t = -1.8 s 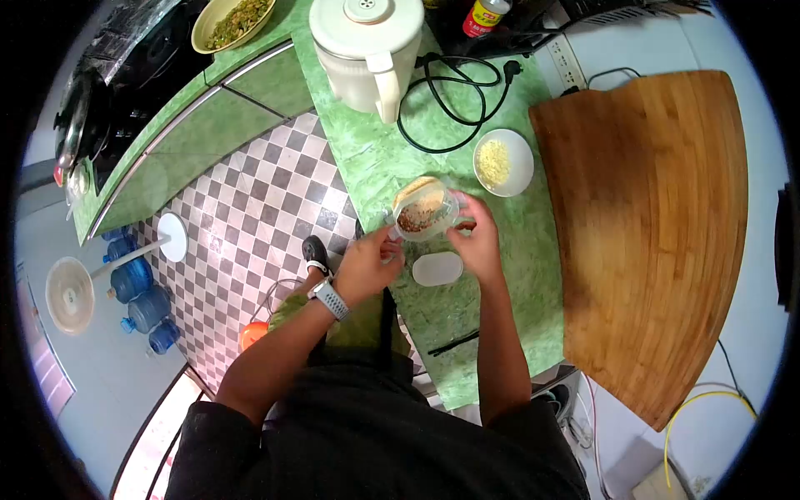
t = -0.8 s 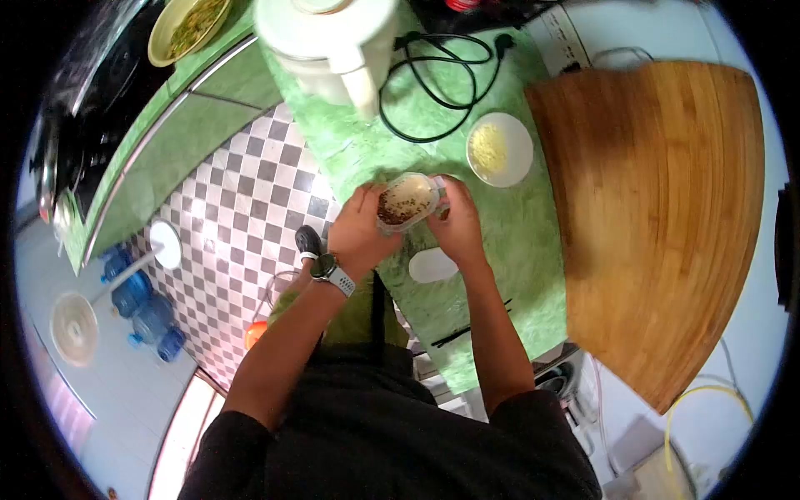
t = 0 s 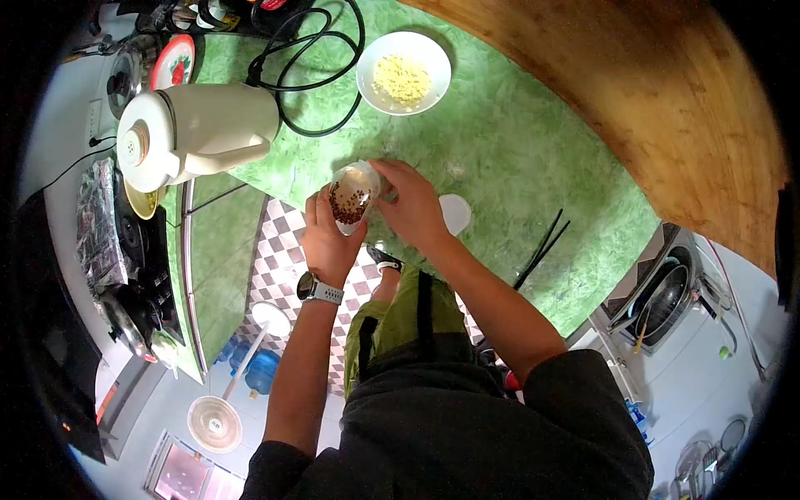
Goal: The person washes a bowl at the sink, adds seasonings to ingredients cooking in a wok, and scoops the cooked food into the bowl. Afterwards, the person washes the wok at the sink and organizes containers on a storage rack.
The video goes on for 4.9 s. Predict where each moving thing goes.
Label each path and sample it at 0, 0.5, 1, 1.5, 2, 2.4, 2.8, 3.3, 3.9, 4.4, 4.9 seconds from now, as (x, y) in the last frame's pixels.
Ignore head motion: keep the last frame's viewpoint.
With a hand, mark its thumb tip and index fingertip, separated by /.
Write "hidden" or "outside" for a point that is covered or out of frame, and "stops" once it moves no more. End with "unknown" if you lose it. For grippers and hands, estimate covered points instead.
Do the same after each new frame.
clear plastic seasoning container: (352, 195) (354, 197) (334, 204) (337, 202) (337, 198) (337, 199) (337, 199) (337, 199) (327, 219) (335, 213) (360, 191)
white oval container lid: (451, 215) (451, 215) (451, 215) (451, 215) (451, 215) (451, 215) (443, 221) (365, 198) (342, 204) (353, 196) (366, 180)
left hand: (364, 219)/(330, 185) (358, 225)/(329, 184) (339, 233)/(301, 208) (348, 242)/(321, 219) (361, 246)/(311, 218) (334, 250)/(288, 217) (341, 242)/(293, 202) (342, 242)/(285, 204) (335, 236)/(302, 202) (330, 226)/(312, 197) (340, 211)/(316, 197)
right hand: (379, 202)/(376, 164) (379, 204)/(376, 159) (360, 216)/(355, 162) (357, 208)/(355, 162) (362, 206)/(360, 160) (431, 219)/(420, 168) (447, 239)/(415, 206) (345, 220)/(291, 193) (322, 218)/(283, 210) (353, 221)/(303, 205) (346, 195)/(355, 157)

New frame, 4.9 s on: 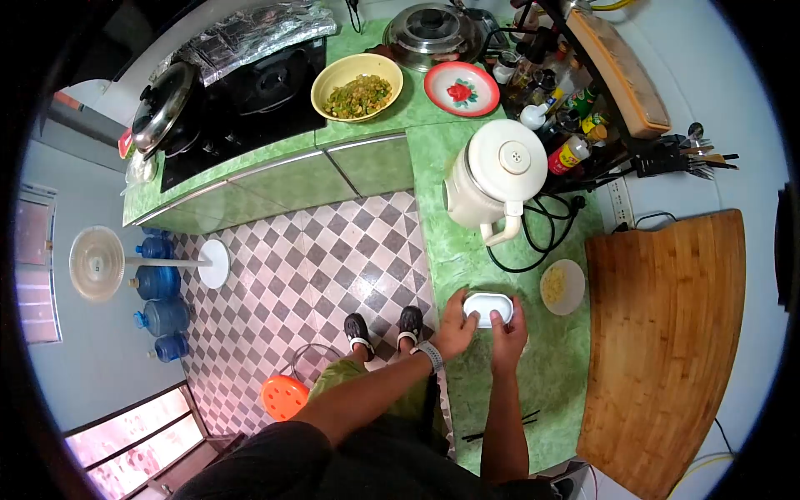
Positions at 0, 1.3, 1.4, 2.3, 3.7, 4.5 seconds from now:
clear plastic seasoning container: (485, 312) (351, 365) (305, 395) hidden hidden hidden
white oval container lid: (488, 309) (351, 360) (301, 390) hidden hidden hidden
left hand: (475, 314)/(464, 288) (341, 374)/(328, 338) (291, 407)/(279, 374) outside outside unknown
right hand: (496, 313)/(513, 299) (358, 381)/(338, 343) (310, 410)/(277, 382) unknown

